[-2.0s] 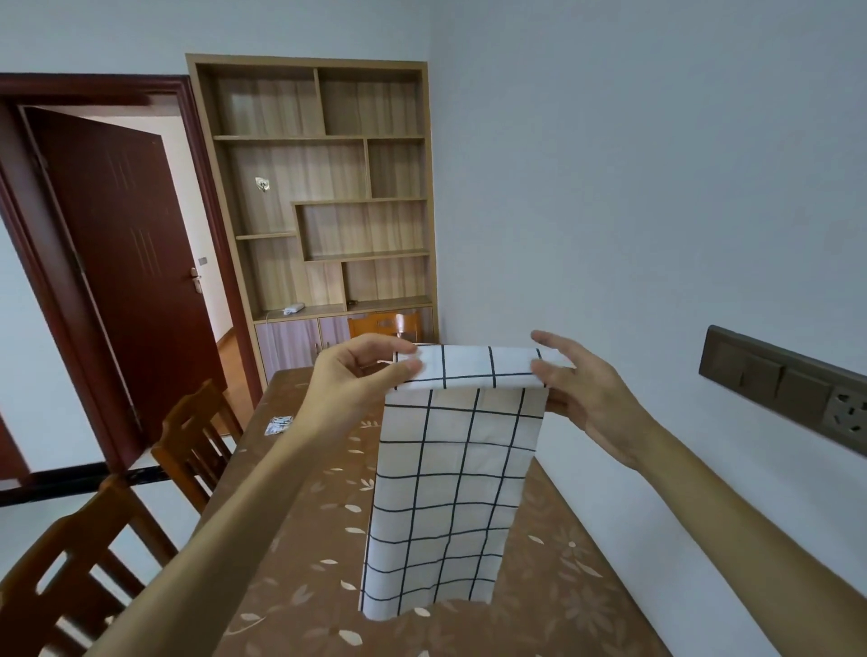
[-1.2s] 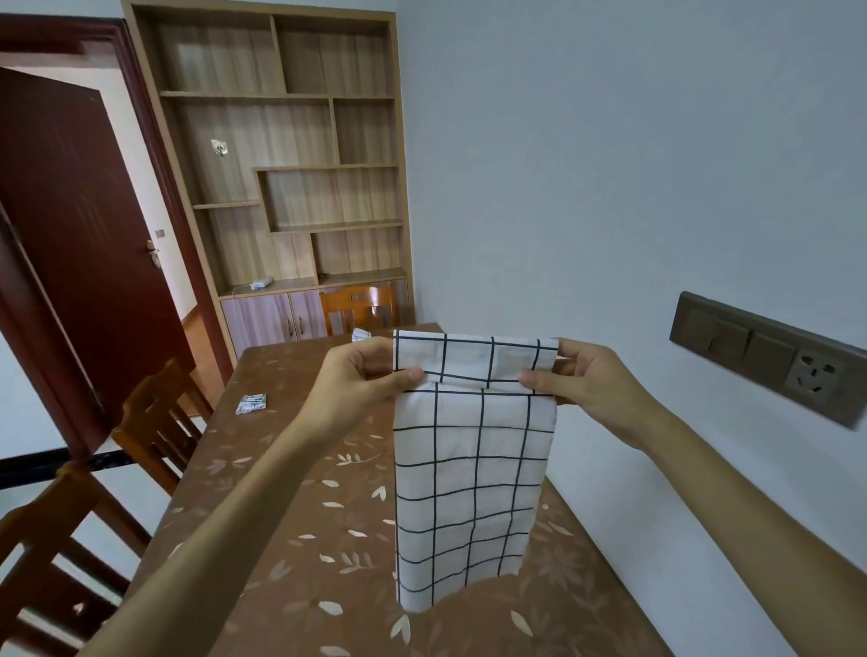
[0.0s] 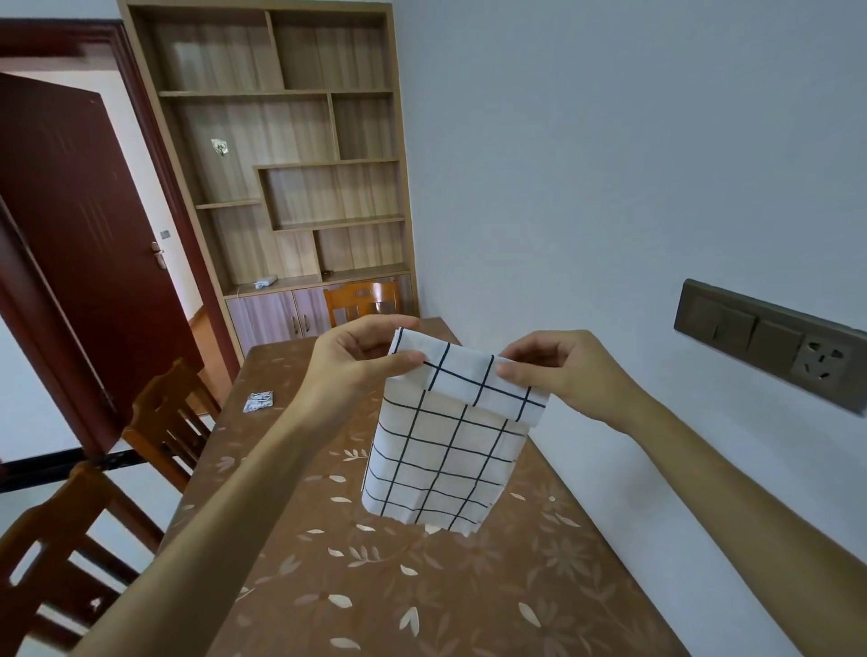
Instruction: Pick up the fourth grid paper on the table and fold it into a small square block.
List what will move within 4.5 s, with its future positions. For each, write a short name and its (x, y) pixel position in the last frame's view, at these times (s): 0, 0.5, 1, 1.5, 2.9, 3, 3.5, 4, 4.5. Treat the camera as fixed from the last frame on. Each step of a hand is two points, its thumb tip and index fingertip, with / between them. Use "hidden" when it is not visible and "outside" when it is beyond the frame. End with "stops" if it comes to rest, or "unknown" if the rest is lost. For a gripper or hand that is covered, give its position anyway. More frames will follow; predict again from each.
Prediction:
white grid-patterned cloth: (451, 431) (462, 461) (459, 446) (479, 466) (456, 433) (458, 438) (467, 447) (464, 430) (473, 421)
left hand: (416, 358)/(416, 325) (412, 359)/(420, 347) (410, 354)/(407, 336) (398, 373)/(413, 355) (397, 364)/(396, 347) (394, 368)/(397, 345) (381, 363)/(398, 373) (400, 389)/(404, 360) (402, 397)/(403, 370)
right hand: (501, 368)/(497, 363) (505, 356)/(501, 322) (496, 371)/(488, 350) (530, 370)/(513, 353) (510, 376)/(501, 349) (514, 378)/(504, 353) (549, 368)/(517, 373) (502, 390)/(495, 372) (508, 382)/(500, 366)

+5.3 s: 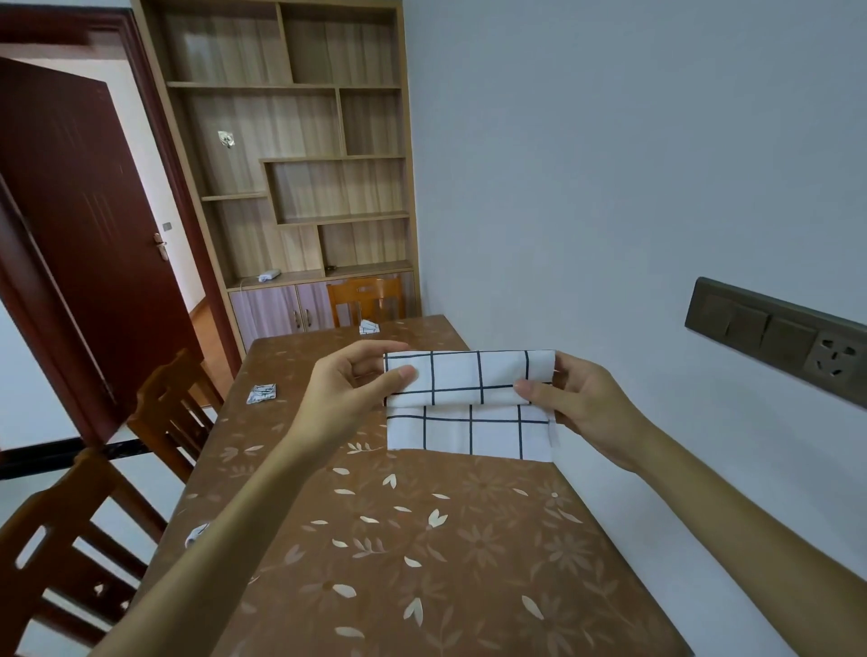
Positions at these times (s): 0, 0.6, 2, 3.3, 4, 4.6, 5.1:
white grid-patterned cloth: (470, 404) (473, 388) (490, 432) (473, 512) (455, 598) (466, 643) (462, 649)
left hand: (410, 371)/(408, 346) (420, 388)/(405, 343) (479, 433)/(477, 441) (461, 502)/(464, 489) (448, 609)/(440, 591) outside/(450, 654) outside/(452, 649)
right hand: (519, 384)/(509, 363) (515, 390)/(515, 353) (472, 430)/(466, 430) (476, 477)/(472, 463) (471, 581)/(472, 571) (482, 616)/(479, 605) outside/(489, 640)

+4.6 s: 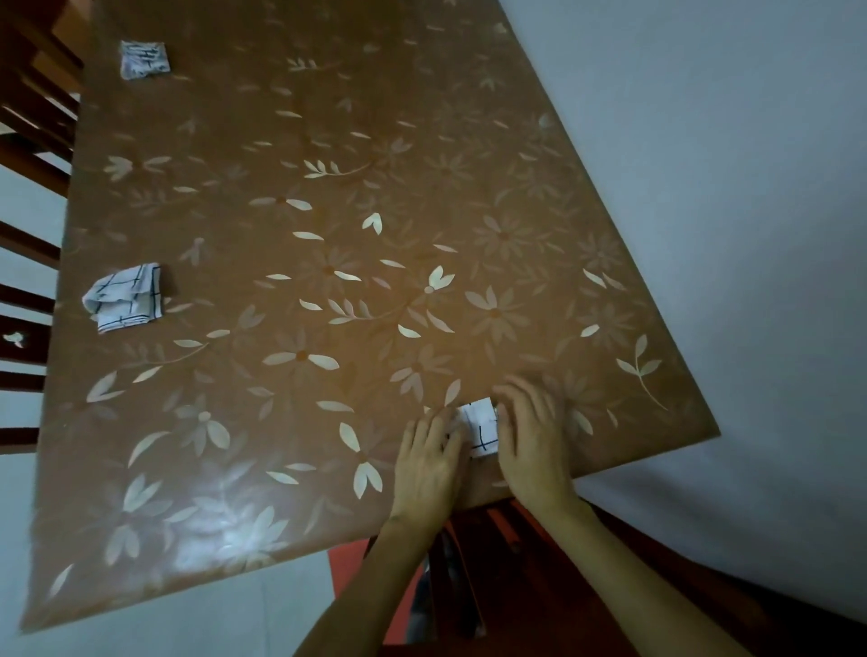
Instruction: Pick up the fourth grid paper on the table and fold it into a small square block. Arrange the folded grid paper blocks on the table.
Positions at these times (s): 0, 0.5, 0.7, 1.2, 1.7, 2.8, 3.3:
white grid-patterned cloth: (477, 427) (471, 429) (470, 429) (472, 433) (476, 463) stops
left hand: (456, 446)/(457, 432) (457, 470)/(459, 429) (458, 458)/(457, 425) (457, 467)/(463, 437) (454, 486)/(462, 460) outside/(353, 613) outside
right hand: (500, 406)/(495, 391) (488, 452)/(499, 414) (494, 440)/(498, 401) (502, 428)/(503, 407) (498, 474)/(503, 440) outside/(436, 620) outside

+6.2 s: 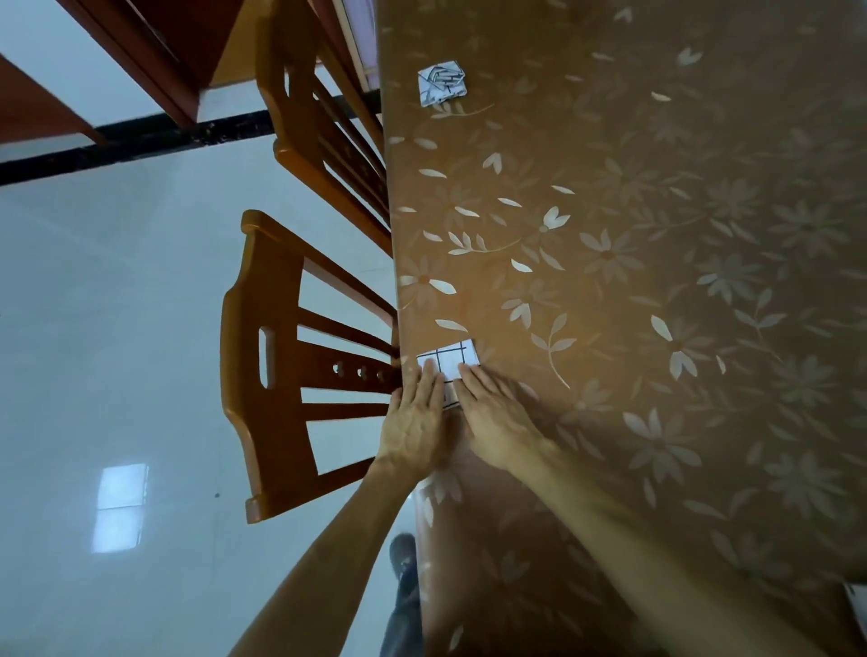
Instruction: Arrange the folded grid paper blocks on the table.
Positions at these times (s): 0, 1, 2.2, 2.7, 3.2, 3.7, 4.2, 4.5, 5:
white grid-patterned cloth: (442, 83) (442, 83) (442, 83) (442, 83) (438, 73) (423, 97) (404, 79) (395, 60) (395, 60)
left hand: (449, 412)/(439, 365) (150, 351)/(170, 332) (196, 21)/(213, 32) outside (405, 34)/(429, 41) (401, 69)/(419, 84) (384, 26)/(402, 41) outside outside

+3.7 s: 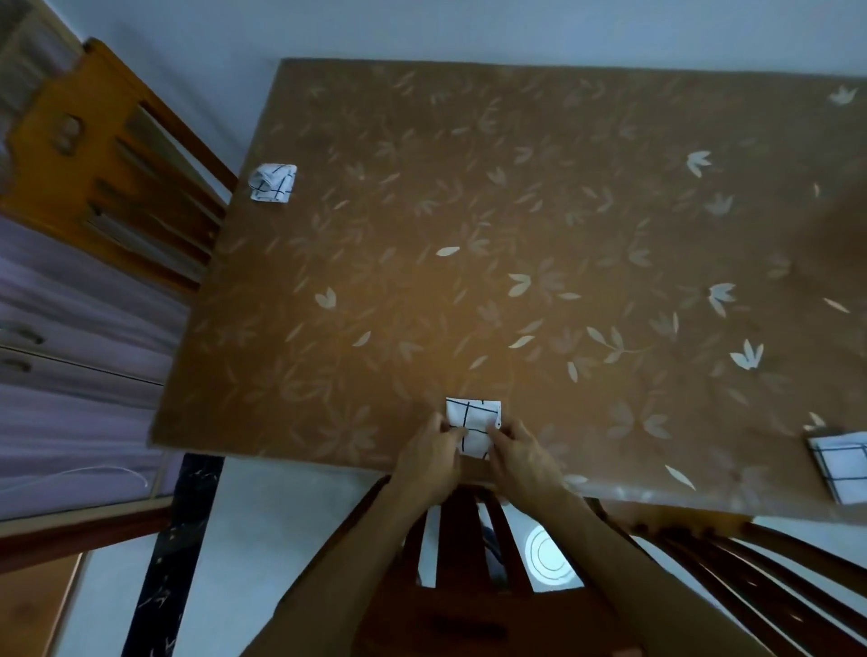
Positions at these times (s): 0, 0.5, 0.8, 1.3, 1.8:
white grid-patterned cloth: (473, 425) (467, 445) (457, 451) (457, 451) hidden
left hand: (458, 446)/(464, 426) (382, 454)/(395, 434) (225, 451)/(242, 439) (123, 407)/(143, 388) (171, 240)/(183, 223)
right hand: (493, 449)/(488, 426) (479, 449)/(480, 433) (351, 437)/(354, 421) (216, 371)/(226, 354) (234, 226)/(239, 216)

